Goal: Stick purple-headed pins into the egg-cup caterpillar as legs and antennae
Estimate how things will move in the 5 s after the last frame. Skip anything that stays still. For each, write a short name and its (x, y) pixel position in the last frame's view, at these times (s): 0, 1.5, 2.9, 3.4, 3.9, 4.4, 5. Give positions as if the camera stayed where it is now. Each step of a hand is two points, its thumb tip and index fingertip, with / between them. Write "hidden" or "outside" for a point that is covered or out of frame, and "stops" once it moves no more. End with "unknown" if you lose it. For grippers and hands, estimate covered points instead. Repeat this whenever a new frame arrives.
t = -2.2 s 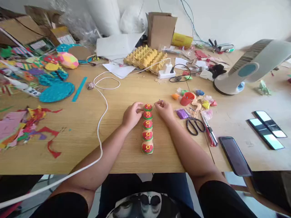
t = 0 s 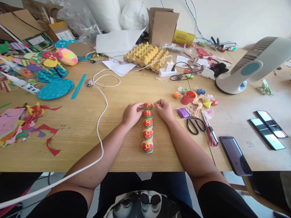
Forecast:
purple-headed pin: hidden hidden (143, 109) (135, 99) (138, 102) stops
left hand: (144, 110)/(145, 104) (144, 110)/(145, 104) (148, 110)/(148, 108) (136, 98)/(134, 99) (139, 100)/(137, 100) (140, 102)/(139, 101) (141, 101)/(140, 101)
right hand: (155, 104)/(155, 106) (155, 104)/(154, 104) (150, 115)/(143, 105) (168, 103)/(168, 101) (156, 109)/(155, 104) (152, 111)/(152, 104) (151, 110)/(150, 103)

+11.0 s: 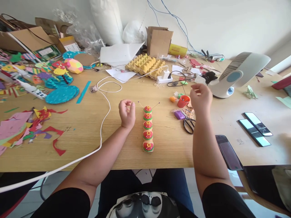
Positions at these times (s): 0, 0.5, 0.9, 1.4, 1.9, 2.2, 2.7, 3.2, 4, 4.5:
small bag of purple clay: (179, 115) (179, 115) (178, 114) (167, 113) (162, 122) (160, 123) (159, 122) (159, 120) (167, 120) (163, 124)
right hand: (192, 92)/(189, 88) (185, 113)/(187, 112) (175, 115)/(181, 114) (162, 118)/(166, 107) (156, 128)/(157, 113) (155, 129)/(155, 114) (156, 124)/(154, 112) (155, 127)/(155, 111) (161, 120)/(158, 120) (163, 119)/(157, 124)

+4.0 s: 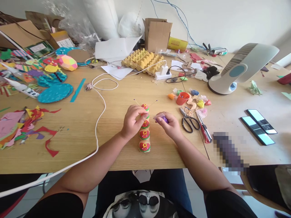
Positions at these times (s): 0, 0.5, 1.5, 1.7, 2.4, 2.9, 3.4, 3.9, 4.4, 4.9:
small bag of purple clay: (163, 119) (159, 124) (177, 113) stops
left hand: (147, 114)/(147, 114) (154, 124)/(155, 124) (150, 116)/(151, 116) (152, 119)/(153, 119) (155, 124)/(155, 119) (153, 122)/(155, 120) (152, 123)/(152, 123) (146, 115)/(147, 114) (146, 114)/(145, 114) (145, 113)/(145, 113)
right hand: (157, 118)/(155, 119) (159, 117)/(154, 122) (159, 117)/(157, 111) (152, 124)/(149, 117) (154, 120)/(156, 124) (154, 121)/(155, 124) (153, 121)/(155, 125) (174, 105)/(172, 114) (172, 107)/(175, 113) (167, 117)/(162, 117)

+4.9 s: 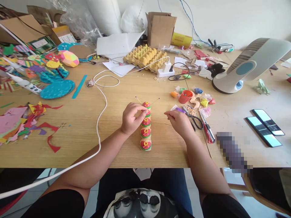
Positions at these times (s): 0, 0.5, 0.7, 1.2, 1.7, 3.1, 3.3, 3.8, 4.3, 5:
purple-headed pin: (169, 125) (169, 124) (169, 122) (161, 113) (160, 113) (158, 117) stops
left hand: (147, 110)/(146, 111) (146, 110)/(146, 110) (147, 111)/(147, 111) (155, 120)/(155, 119) (152, 117)/(153, 116) (155, 120)/(152, 119) (156, 122)/(152, 120) (155, 120)/(151, 118) (155, 121)/(152, 121) (151, 117)/(153, 118)
right hand: (169, 116)/(163, 115) (170, 124)/(169, 127) (169, 122)/(169, 125) (163, 110)/(163, 113) (162, 111)/(161, 112) (160, 114)/(159, 118) (159, 115)/(158, 118) (158, 116)/(156, 119) (157, 117)/(157, 119) (159, 116)/(159, 117)

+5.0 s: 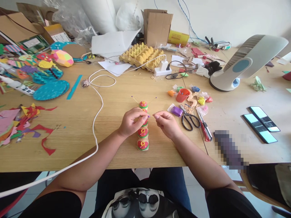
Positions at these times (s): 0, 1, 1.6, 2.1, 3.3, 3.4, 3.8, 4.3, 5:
purple-headed pin: (151, 116) (148, 116) (127, 101) (130, 106) (134, 110) stops
left hand: (147, 116)/(150, 118) (150, 117)/(150, 117) (131, 100)/(130, 101) (131, 105)/(131, 106) (135, 109)/(135, 109) stops
right hand: (155, 115)/(155, 117) (153, 116)/(153, 119) (154, 113)/(154, 113) (149, 112)/(149, 108) (144, 116)/(143, 110) stops

